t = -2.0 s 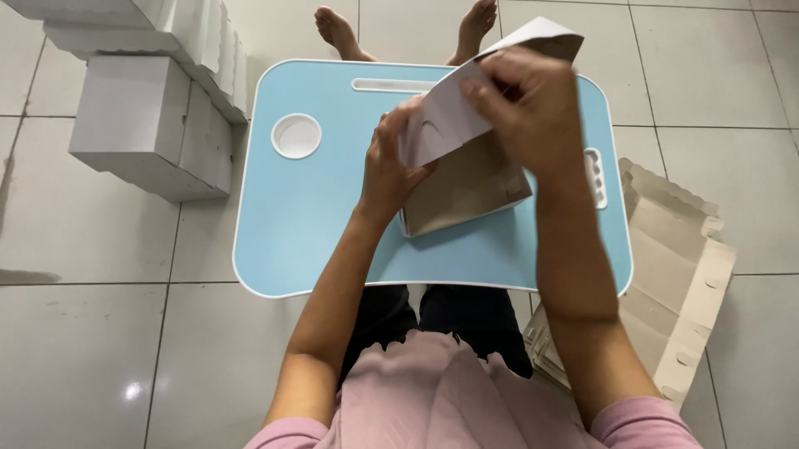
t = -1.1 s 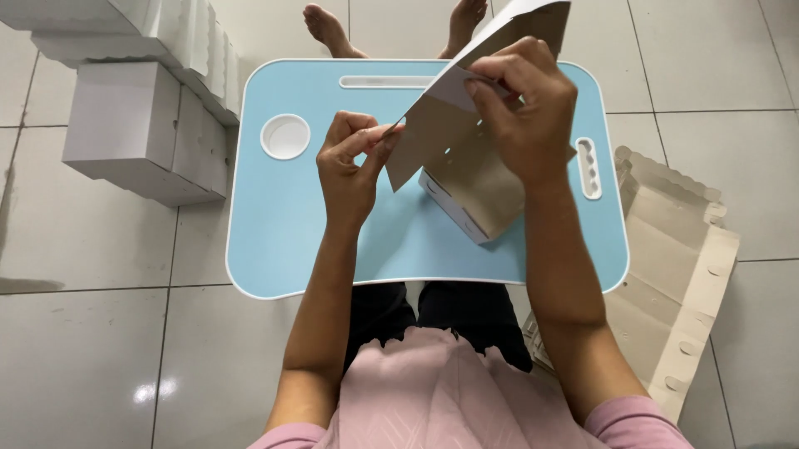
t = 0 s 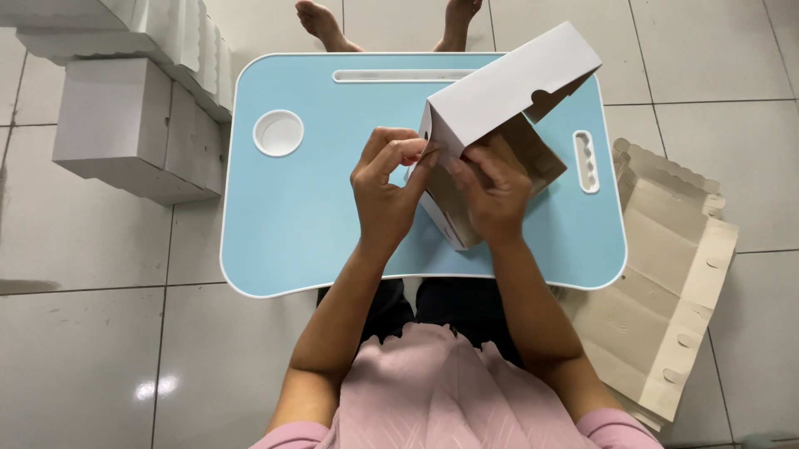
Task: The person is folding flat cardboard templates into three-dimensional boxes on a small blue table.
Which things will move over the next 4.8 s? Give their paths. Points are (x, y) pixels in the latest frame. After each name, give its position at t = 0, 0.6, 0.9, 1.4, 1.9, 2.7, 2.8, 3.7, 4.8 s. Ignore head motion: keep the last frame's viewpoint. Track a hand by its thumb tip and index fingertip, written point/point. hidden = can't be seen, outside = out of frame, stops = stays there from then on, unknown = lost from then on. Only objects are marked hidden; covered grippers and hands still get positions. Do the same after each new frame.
white cardboard box with lid: (499, 135) (499, 135) (493, 137) (478, 133) (473, 138) (419, 153) (419, 153) (313, 150) (162, 50)
left hand: (438, 150)/(434, 146) (437, 153)/(432, 153) (432, 153)/(426, 149) (437, 154)/(384, 96) (388, 120)/(396, 95) (320, 120)/(326, 77) (355, 114)/(350, 77) (275, 169)/(236, 143) (278, 75)/(238, 30)
right hand: (452, 155)/(455, 162) (442, 162)/(454, 142) (432, 165)/(442, 140) (444, 143)/(448, 126) (513, 131)/(526, 82) (509, 128)/(499, 97) (494, 139)/(505, 95) (367, 135)/(359, 110) (345, 162)/(344, 130)

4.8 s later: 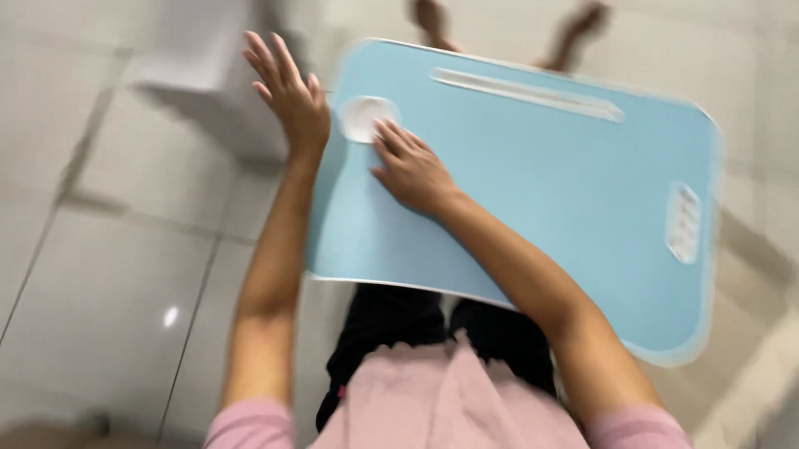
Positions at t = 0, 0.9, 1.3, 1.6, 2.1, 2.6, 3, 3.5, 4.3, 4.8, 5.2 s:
brown and white cardboard box template: (743, 324) (743, 324) (743, 324) (732, 311) (751, 321) outside (521, 133) (420, 133) (352, 183) (366, 171) (379, 174)
left hand: (311, 81)/(274, 36) (513, 127)/(507, 92) (532, 121)/(529, 86) (530, 120)/(528, 85) (530, 123)/(529, 87) (515, 120)/(512, 87) (387, 96)/(391, 57) (378, 140)/(385, 119) (433, 316)/(437, 255) (376, 274)/(390, 255) (368, 226)/(380, 197)
right hand: (374, 171)/(375, 138) (606, 225)/(629, 233) (606, 240)/(631, 248) (632, 242)/(635, 248) (737, 269)/(736, 269) (679, 85)/(670, 91) (376, 113)/(383, 98) (392, 152)/(384, 121) (451, 226)/(468, 194) (469, 286)/(460, 250) (490, 215)/(484, 206)

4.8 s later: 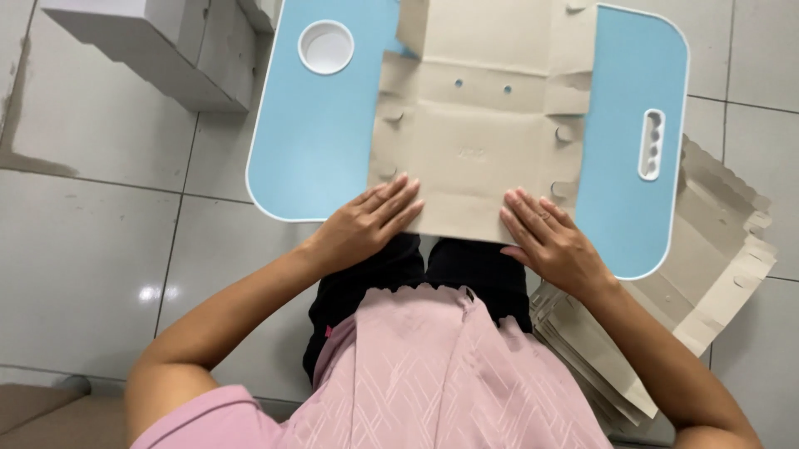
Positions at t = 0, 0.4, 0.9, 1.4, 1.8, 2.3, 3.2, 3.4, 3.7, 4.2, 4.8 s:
brown and white cardboard box template: (483, 90) (480, 98) (482, 99) (484, 99) (475, 141) (479, 94) (478, 86) (473, 105) stops
left hand: (405, 223)/(423, 206) (399, 173)/(419, 143) (424, 242)/(431, 177) (411, 246)/(427, 178) (375, 228)/(388, 214) (378, 88)/(368, 65) (488, 171)/(476, 103) (485, 175)/(474, 104) (453, 121)/(467, 89) (449, 85)/(434, 44) (470, 100)/(470, 59)
right hand: (498, 249)/(498, 211) (533, 181)/(529, 169) (493, 255)/(508, 193) (475, 262)/(505, 188) (553, 256)/(545, 246) (554, 91)/(576, 69) (486, 13)/outside (482, 43)/(491, 26) (480, 80)/(485, 83) (465, 84)/(484, 62) (504, 84)/(530, 60)

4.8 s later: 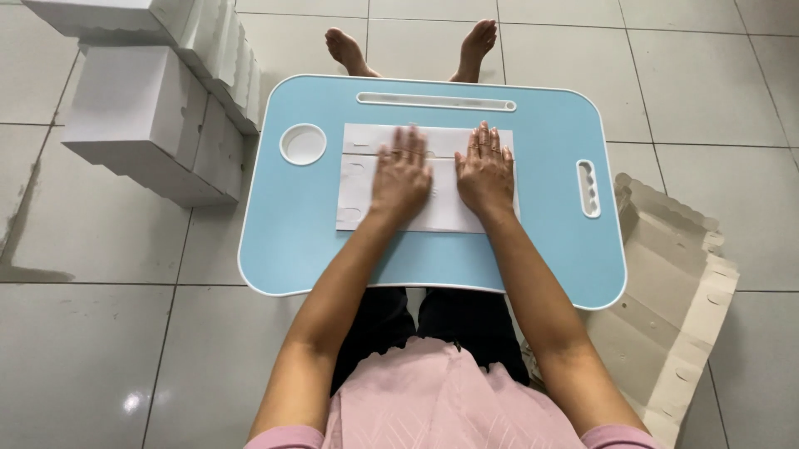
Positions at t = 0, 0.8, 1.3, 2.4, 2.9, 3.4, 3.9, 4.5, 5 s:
left hand: (430, 169)/(424, 138) (390, 153)/(375, 124) (464, 207)/(454, 169) (405, 177)/(399, 139) (397, 171)/(391, 139) (410, 170)/(396, 140) (386, 247)/(389, 244) (384, 281)/(381, 234) (366, 264)/(370, 269)
right hand: (456, 154)/(474, 133) (402, 151)/(417, 129) (452, 139)/(474, 119) (378, 181)/(383, 148) (482, 168)/(489, 160) (481, 162)/(491, 156) (511, 254)/(510, 253) (484, 283)/(490, 237) (526, 258)/(521, 265)

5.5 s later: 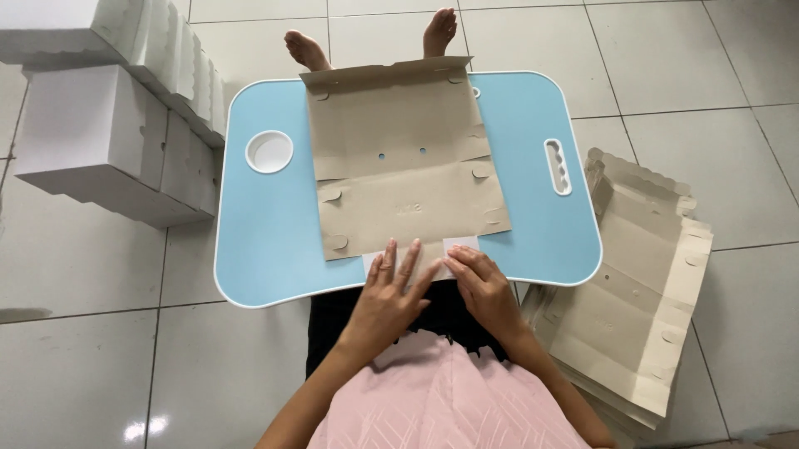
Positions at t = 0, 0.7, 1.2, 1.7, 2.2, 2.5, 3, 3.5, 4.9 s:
brown and white cardboard box template: (403, 168) (399, 164) (392, 163) (395, 162) (411, 170) (406, 186) (408, 191) (411, 188) (406, 180)
left hand: (429, 297)/(442, 263) (432, 280)/(450, 256) (318, 233)/(322, 199) (359, 189)/(348, 151) (449, 211)/(449, 176) (452, 227)/(451, 191) (329, 131)/(306, 100) (376, 131)/(359, 120) (413, 283)/(386, 220)
right hand: (457, 271)/(443, 261) (487, 163)/(480, 140) (431, 181)/(436, 153) (429, 183)/(436, 151) (478, 134)/(483, 109) (475, 96)/(468, 71) (418, 124)/(422, 102) (440, 121)/(423, 100) (444, 267)/(455, 218)

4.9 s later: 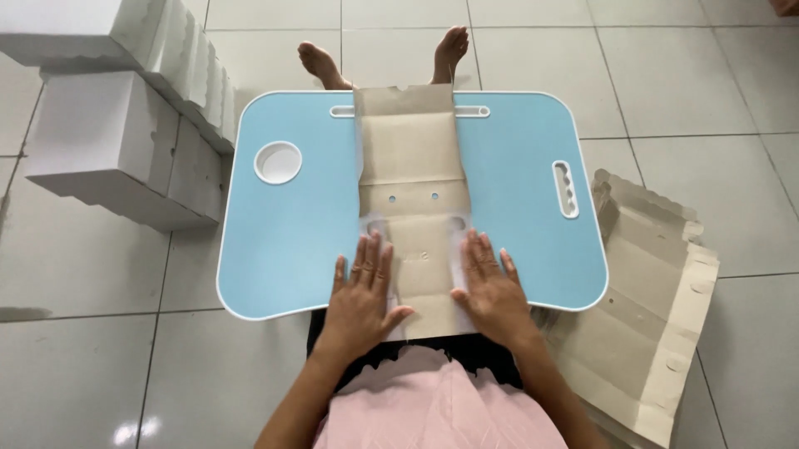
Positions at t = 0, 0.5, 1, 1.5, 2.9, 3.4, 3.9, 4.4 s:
brown and white cardboard box template: (415, 206) (413, 209) (413, 207) (418, 217) (385, 185) (386, 187) (386, 187) (423, 187)
left hand: (417, 311)/(392, 246) (408, 326)/(387, 281) (389, 314)/(386, 290) (358, 293)/(355, 302) (416, 282)/(416, 253) (425, 276)/(424, 269) (427, 280)/(433, 267) (357, 256)/(353, 226)
right hand: (449, 295)/(462, 245) (454, 331)/(470, 283) (466, 315)/(457, 294) (471, 286)/(493, 309) (442, 262)/(446, 244) (432, 269)/(436, 252) (444, 259)/(436, 242) (507, 239)/(506, 227)

